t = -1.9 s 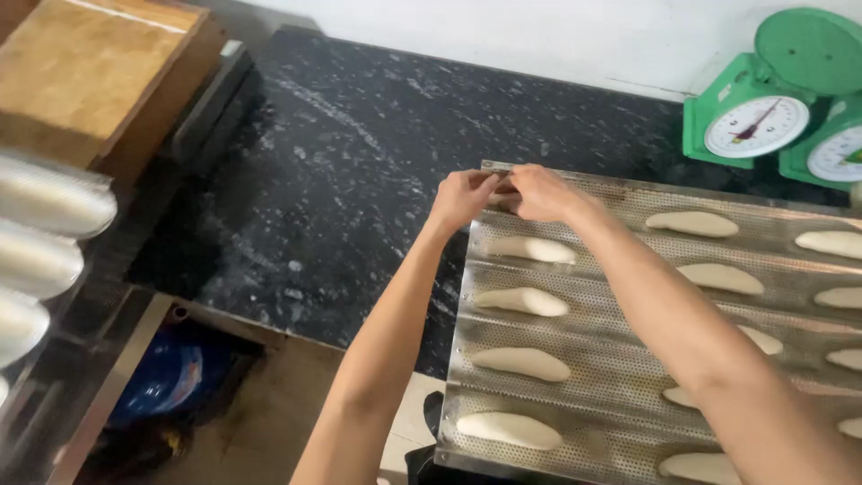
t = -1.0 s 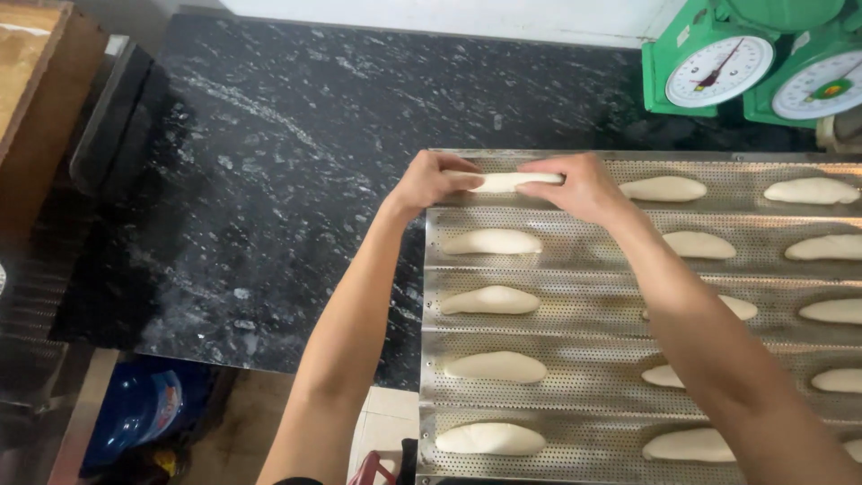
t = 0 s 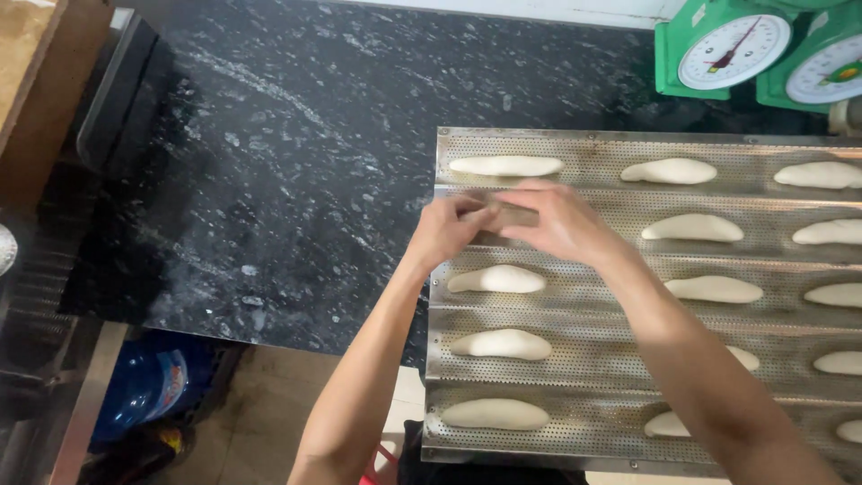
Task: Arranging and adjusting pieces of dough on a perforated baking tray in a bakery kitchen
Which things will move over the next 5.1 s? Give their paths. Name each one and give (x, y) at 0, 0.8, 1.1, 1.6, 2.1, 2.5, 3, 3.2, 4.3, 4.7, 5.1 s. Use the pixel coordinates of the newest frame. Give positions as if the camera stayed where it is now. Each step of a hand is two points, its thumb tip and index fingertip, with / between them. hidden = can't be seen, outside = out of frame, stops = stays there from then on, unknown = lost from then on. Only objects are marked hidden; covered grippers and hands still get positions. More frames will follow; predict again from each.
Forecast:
oblong white dough piece: (497, 280) (497, 280) (497, 280) (504, 280) (513, 270) (510, 279) stops
oblong white dough piece: (501, 345) (501, 345) (501, 345) (501, 345) (501, 345) (501, 345) (501, 345) (501, 345) (517, 353) (512, 349) (509, 348)
left hand: (500, 210)/(494, 208) (470, 222)/(462, 208) (463, 225)/(454, 214) (518, 290)/(504, 274) (502, 277)/(494, 258) (479, 281)/(470, 265) (464, 286)/(457, 270) (476, 316)/(472, 309) (479, 352)/(477, 331) (461, 348)/(449, 331) (465, 401)/(458, 387)
right hand: (504, 230)/(502, 204) (561, 232)/(557, 216) (511, 261)/(505, 248) (520, 301)/(518, 275) (539, 279)/(532, 260) (559, 292)/(557, 279) (560, 294)/(561, 281) (495, 356)/(486, 342) (575, 371)/(566, 352) (573, 364)/(571, 350) (494, 422)/(484, 406)

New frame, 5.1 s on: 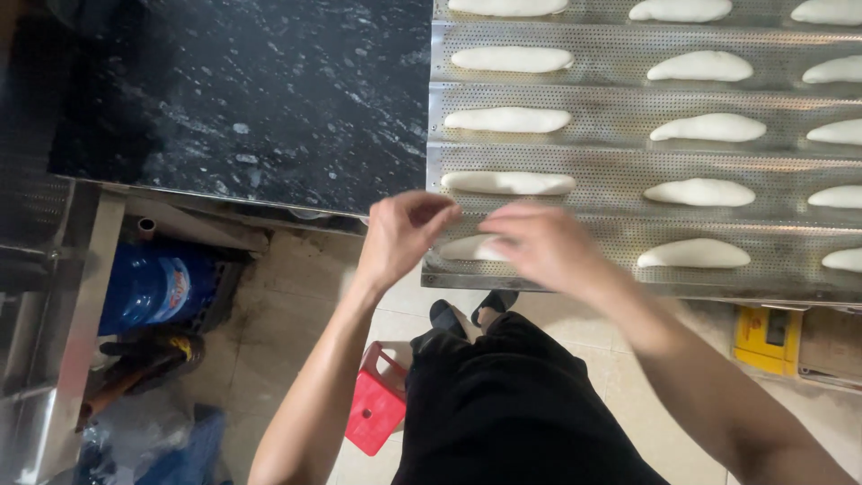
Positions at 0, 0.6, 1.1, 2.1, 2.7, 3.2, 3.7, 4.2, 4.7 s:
oblong white dough piece: (477, 248) (493, 243) (510, 247) (558, 220) stops
oblong white dough piece: (680, 8) (680, 8) (675, 9) (663, 10) outside outside (707, 7) stops
oblong white dough piece: (700, 66) (700, 66) (700, 66) (700, 66) (700, 66) (700, 66) (700, 66) (699, 59) (743, 28)
left hand: (464, 211)/(457, 207) (503, 256)/(487, 232) (472, 246)/(468, 232) (686, 2)/(658, 10) outside outside (665, 1)/outside (741, 5)/(704, 54) (781, 1)/(737, 5)
right hand: (492, 245)/(482, 232) (513, 263)/(507, 240) (567, 255)/(559, 237) (663, 12)/outside (733, 8)/outside outside outside (718, 55)/(706, 40) (788, 38)/(768, 10)

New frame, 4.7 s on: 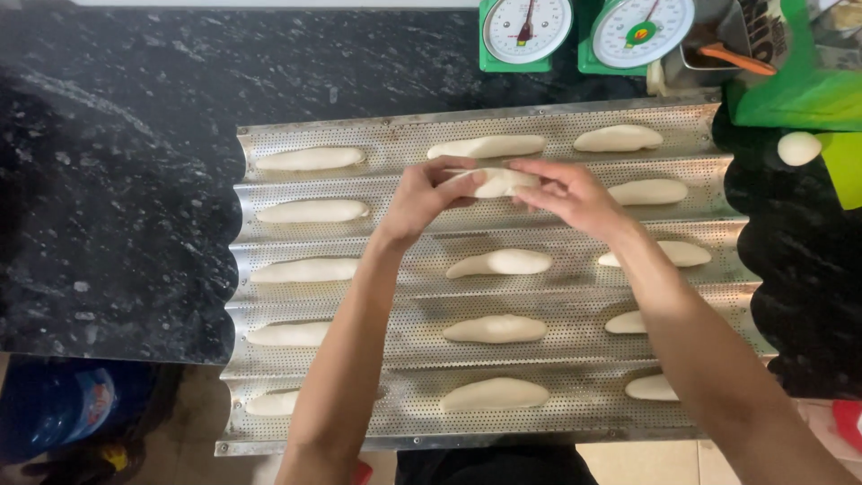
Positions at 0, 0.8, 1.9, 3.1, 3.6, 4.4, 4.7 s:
oblong white dough piece: (494, 182) (485, 203) stops
left hand: (488, 177)/(480, 166) (456, 213)/(438, 210) (468, 261)/(462, 247) (498, 333)/(495, 332) (499, 349)/(489, 322) (443, 332)/(439, 323) (445, 373)/(444, 364)
right hand: (518, 200)/(504, 171) (511, 235)/(506, 224) (548, 267)/(538, 252) (495, 362)/(486, 340) (517, 341)/(506, 318) (546, 341)/(542, 325) (478, 408)/(472, 395)

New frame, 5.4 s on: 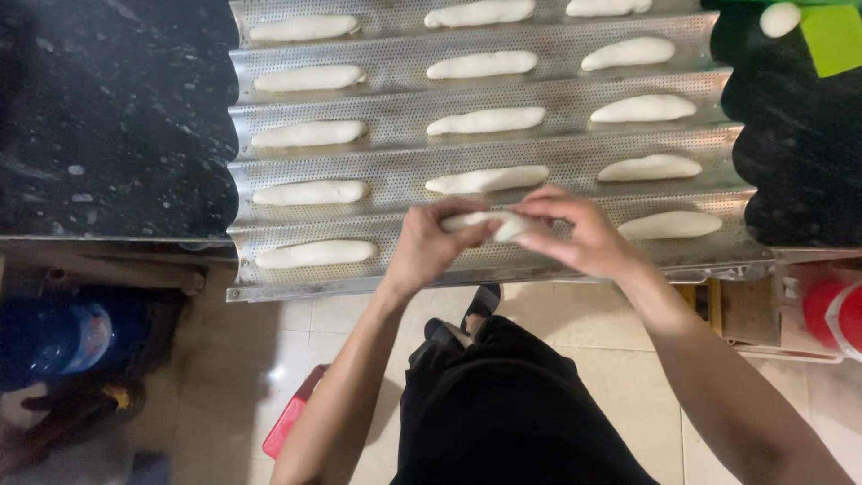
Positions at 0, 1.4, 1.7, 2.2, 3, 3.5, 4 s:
oblong white dough piece: (496, 224) (551, 179) stops
oblong white dough piece: (609, 5) (609, 5) (589, 1) outside outside stops
left hand: (501, 230)/(488, 211) (537, 129)/(512, 136) outside outside (583, 2)/outside (587, 3)/(585, 0) (647, 7)/(622, 26)
right hand: (518, 243)/(509, 214) (621, 62)/(623, 48) (592, 11)/outside (648, 1)/outside outside outside (626, 56)/(619, 49)

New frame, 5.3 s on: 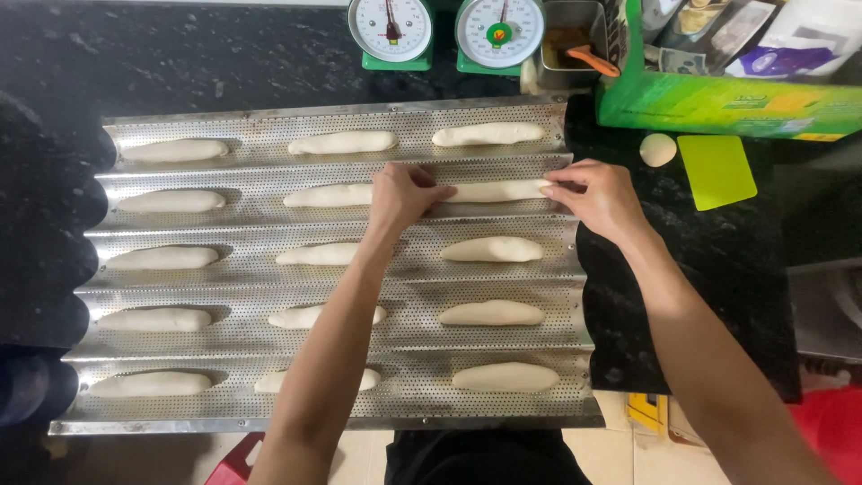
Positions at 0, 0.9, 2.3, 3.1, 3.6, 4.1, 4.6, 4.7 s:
oblong white dough piece: (490, 314) (490, 314) (489, 317) (510, 307) (506, 309) (496, 306) stops
left hand: (453, 194)/(434, 185) (502, 258)/(487, 245) (483, 309)/(490, 319) (486, 318)/(479, 305) (463, 320)/(433, 306) (501, 383)/(501, 381) (510, 401)/(501, 357) (485, 399)/(476, 371)
right hand: (544, 191)/(544, 173) (516, 265)/(518, 237) (473, 341)/(470, 321) (544, 322)/(536, 302) (553, 329)/(553, 305) (494, 407)/(483, 378) (536, 403)/(526, 363) (553, 399)/(544, 371)

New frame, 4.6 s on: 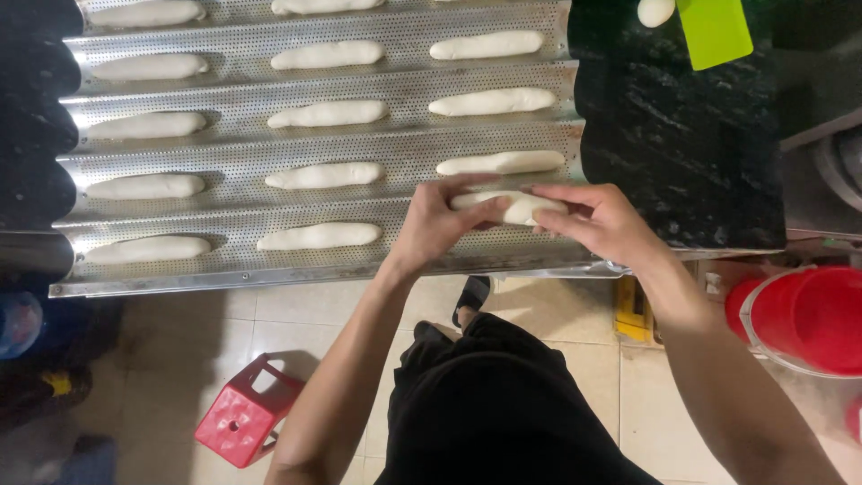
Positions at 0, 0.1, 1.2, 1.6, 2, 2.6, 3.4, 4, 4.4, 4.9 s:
oblong white dough piece: (509, 206) (511, 211) (495, 219) (495, 219) (495, 219) (495, 219) (495, 219) (495, 219) hidden hidden
perforated metal baguette tray with dough: hidden hidden hidden hidden outside outside outside outside (277, 219) (335, 105)
left hand: (514, 206)/(503, 180) (489, 216)/(479, 202) (407, 230)/(408, 221) outside/(82, 461) outside outside outside outside (78, 459)/(130, 466) (130, 267)/(177, 282)
right hand: (538, 224)/(527, 191) (553, 225)/(545, 201) (507, 200)/(501, 182) (141, 385)/(123, 381) outside outside outside (266, 382)/(299, 345) (571, 99)/(570, 114) (596, 64)/(595, 96)

